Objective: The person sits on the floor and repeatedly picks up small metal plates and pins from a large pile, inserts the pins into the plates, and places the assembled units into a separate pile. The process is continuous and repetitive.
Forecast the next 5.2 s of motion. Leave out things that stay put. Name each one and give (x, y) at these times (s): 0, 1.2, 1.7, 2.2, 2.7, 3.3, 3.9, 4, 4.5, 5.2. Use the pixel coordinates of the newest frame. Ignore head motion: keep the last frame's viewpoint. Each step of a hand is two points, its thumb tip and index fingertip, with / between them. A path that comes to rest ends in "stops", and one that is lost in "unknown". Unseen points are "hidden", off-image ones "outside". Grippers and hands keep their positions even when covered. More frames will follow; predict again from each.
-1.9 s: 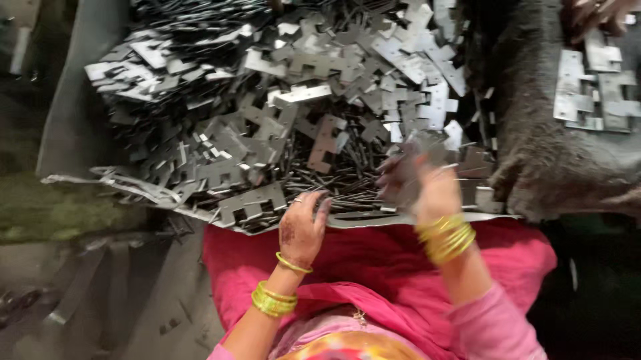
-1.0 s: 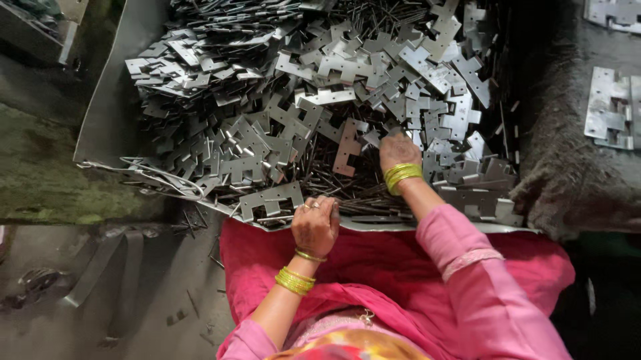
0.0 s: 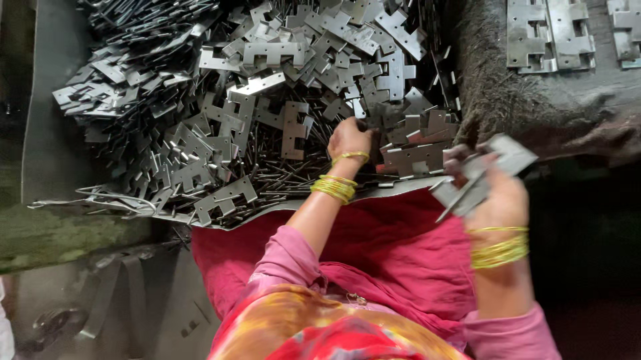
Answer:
notched steel hinge plate: (486, 175) (377, 183) (339, 203) (307, 212) (394, 171) (482, 55) (482, 55) (482, 55) hidden hidden
notched steel hinge plate: (295, 130) (295, 130) (295, 130) (295, 130) (285, 123) (342, 136) (340, 136) (337, 138) (345, 138) (357, 156)
notched steel hinge plate: hidden (306, 158) (317, 164) (308, 146) (308, 146) (308, 146) (308, 146) (308, 146) (288, 147) (292, 163)
left hand: (373, 130)/(358, 128) (305, 180)/(309, 173) (305, 177)/(302, 164) (334, 197)/(335, 191) (299, 150)/(285, 146) (327, 163)/(324, 169) (314, 165)/(309, 168) (323, 169)/(314, 172) (291, 175)/(292, 174) (282, 164)/(277, 157)
right hand: (494, 149)/(484, 143) (389, 165)/(384, 154) (366, 165)/(355, 159) (342, 175)/(344, 155) (409, 173)/(417, 158) (366, 124)/(358, 127) (340, 145)/(340, 144) (340, 147)/(332, 145) (347, 142)/(340, 142) (351, 139)/(348, 136)

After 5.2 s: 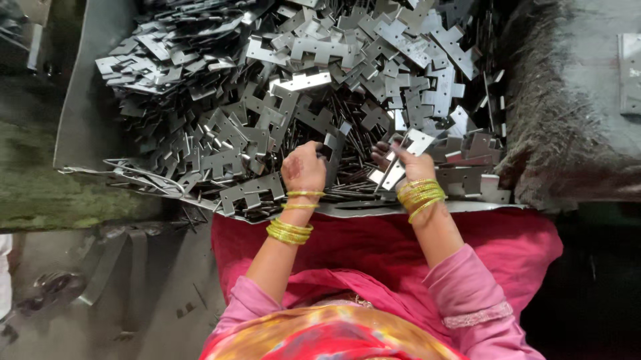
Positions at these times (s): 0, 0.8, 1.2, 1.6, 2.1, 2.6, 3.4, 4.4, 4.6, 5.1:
notched steel hinge plate: (403, 158) (383, 157) (403, 147) (615, 44) (624, 62) (624, 62) (624, 62) hidden hidden hidden
notched steel hinge plate: (334, 155) (370, 173) hidden hidden hidden hidden hidden hidden hidden hidden
notched steel hinge plate: (316, 117) (316, 117) (324, 106) (332, 94) (407, 114) (391, 130) (395, 164) (168, 189) (164, 187) (405, 140)
notched steel hinge plate: hidden hidden hidden hidden hidden hidden (335, 128) (383, 165) (320, 154) (322, 152)
left hand: (321, 155)/(317, 147) (369, 172)/(369, 164) (348, 134)/(344, 131) (337, 102)/(335, 103) (334, 153)/(329, 152) (343, 138)/(341, 139) (318, 122)/(309, 115) (349, 153)/(343, 144) (309, 150)/(303, 143) (311, 151)/(305, 142)
right hand: (396, 140)/(392, 137) (378, 143)/(384, 129) (419, 152)/(418, 140) (609, 74)/(618, 65) (390, 112)/(379, 109) (392, 132)/(397, 138) (385, 148)/(384, 143) (219, 191)/(206, 171) (207, 194)/(178, 177) (379, 136)/(381, 136)

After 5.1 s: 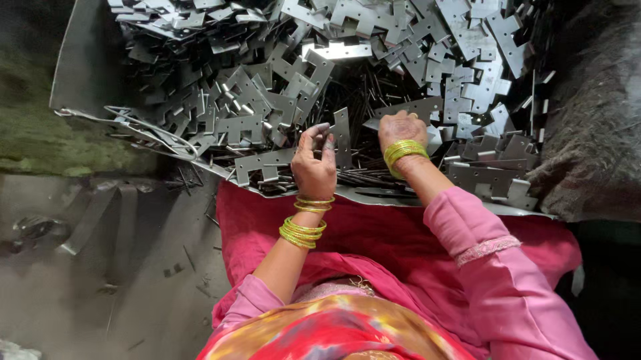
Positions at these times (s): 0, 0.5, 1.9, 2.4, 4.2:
notched steel hinge plate: (426, 135) (421, 137) (388, 143) (433, 149) hidden
notched steel hinge plate: (342, 138) (338, 138) (338, 125) (413, 161) hidden
left hand: (329, 136)/(325, 125) (327, 138)/(321, 128) (326, 131)/(319, 119) (410, 135)/(407, 120) (332, 65)/(333, 53)
right hand: (394, 128)/(396, 128) (387, 134)/(388, 132) (393, 143)/(395, 143) (456, 125)/(421, 121) unknown

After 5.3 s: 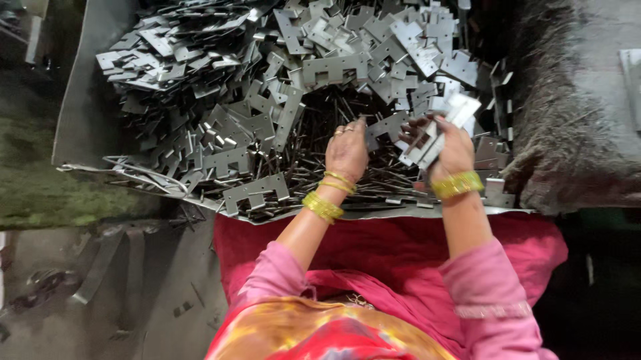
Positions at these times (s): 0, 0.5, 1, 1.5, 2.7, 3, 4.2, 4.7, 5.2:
notched steel hinge plate: (441, 130) (405, 162) (406, 159) (383, 157) (611, 86) stops
notched steel hinge plate: (386, 130) (352, 117) (384, 183) (374, 177) hidden hidden hidden hidden hidden
notched steel hinge plate: hidden hidden hidden hidden (404, 135) (369, 130) (393, 160) (389, 146) (498, 82)
notched steel hinge plate: hidden hidden hidden hidden hidden hidden (367, 144) (366, 163) hidden
left hand: (359, 138)/(361, 119) (350, 127)/(345, 113) (383, 163)/(403, 140) (364, 172)/(352, 157) (387, 116)/(385, 97) (307, 156)/(304, 142) (350, 151)/(348, 140) (354, 173)/(354, 166) (262, 133)/(244, 126)
right hand: (436, 120)/(427, 118) (399, 150)/(398, 140) (414, 139)/(378, 142) (375, 153)/(376, 143) (409, 158)/(415, 135) (359, 142)/(368, 144) (389, 145)/(380, 140) (372, 150)/(383, 124) (502, 102)/(517, 92)

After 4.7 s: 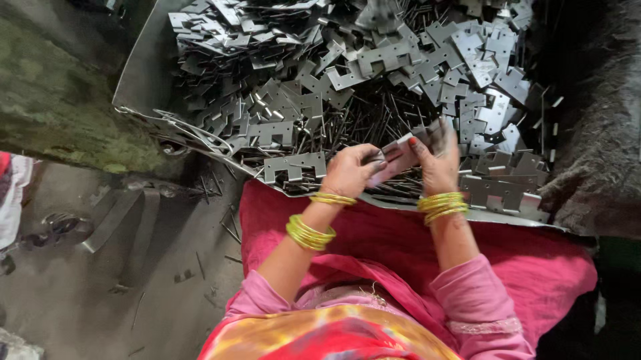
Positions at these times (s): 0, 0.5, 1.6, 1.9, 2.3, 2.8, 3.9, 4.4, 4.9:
notched steel hinge plate: (421, 145) (525, 102) outside outside outside outside outside hidden hidden
notched steel hinge plate: hidden hidden (394, 130) (512, 116) (509, 192) (416, 168) (588, 102) (614, 110) (640, 119)
notched steel hinge plate: hidden hidden hidden hidden (438, 131) (393, 175) hidden hidden hidden
left hand: (383, 168)/(383, 162) (297, 121)/(281, 113) (360, 176)/(357, 172) (406, 149)/(399, 150) (443, 150)/(432, 152) (405, 136)/(403, 128) (425, 164)/(416, 141) (411, 163)/(406, 156) (316, 89)/(313, 65)
right hand: (404, 147)/(416, 125) (527, 120)/(542, 113) (385, 123)/(386, 125) (487, 116)/(479, 113) (509, 176)/(502, 168) (430, 142)/(402, 141) (589, 129)/(591, 124) (553, 57)/(583, 44) (376, 172)/(367, 167)

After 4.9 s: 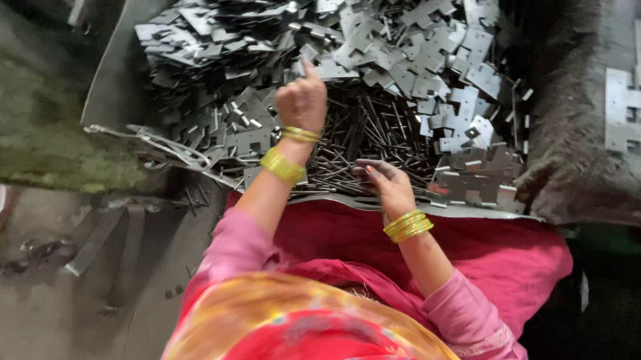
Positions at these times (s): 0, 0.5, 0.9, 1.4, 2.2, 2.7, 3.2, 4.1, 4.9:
notched steel hinge plate: hidden (410, 108) (515, 105) (490, 181) (392, 166) outside outside outside hidden
notched steel hinge plate: hidden hidden hidden hidden hidden (322, 80) (403, 124) (570, 169) (398, 163)
left hand: (307, 81)/(303, 56) (358, 170)/(357, 155) (416, 139)/(417, 135) (407, 120)/(404, 115) (367, 135)/(370, 124) (315, 97)/(310, 88) (396, 158)/(402, 141) (447, 117)/(445, 115) (381, 167)/(373, 156)
right hand: (368, 165)/(359, 160) (410, 114)/(409, 118) (486, 118)/(497, 119) (475, 163)/(470, 156) (406, 169)/(407, 153) (614, 84)/outside (449, 126)/(434, 138) (576, 143)/(561, 142) (397, 148)/(393, 136)

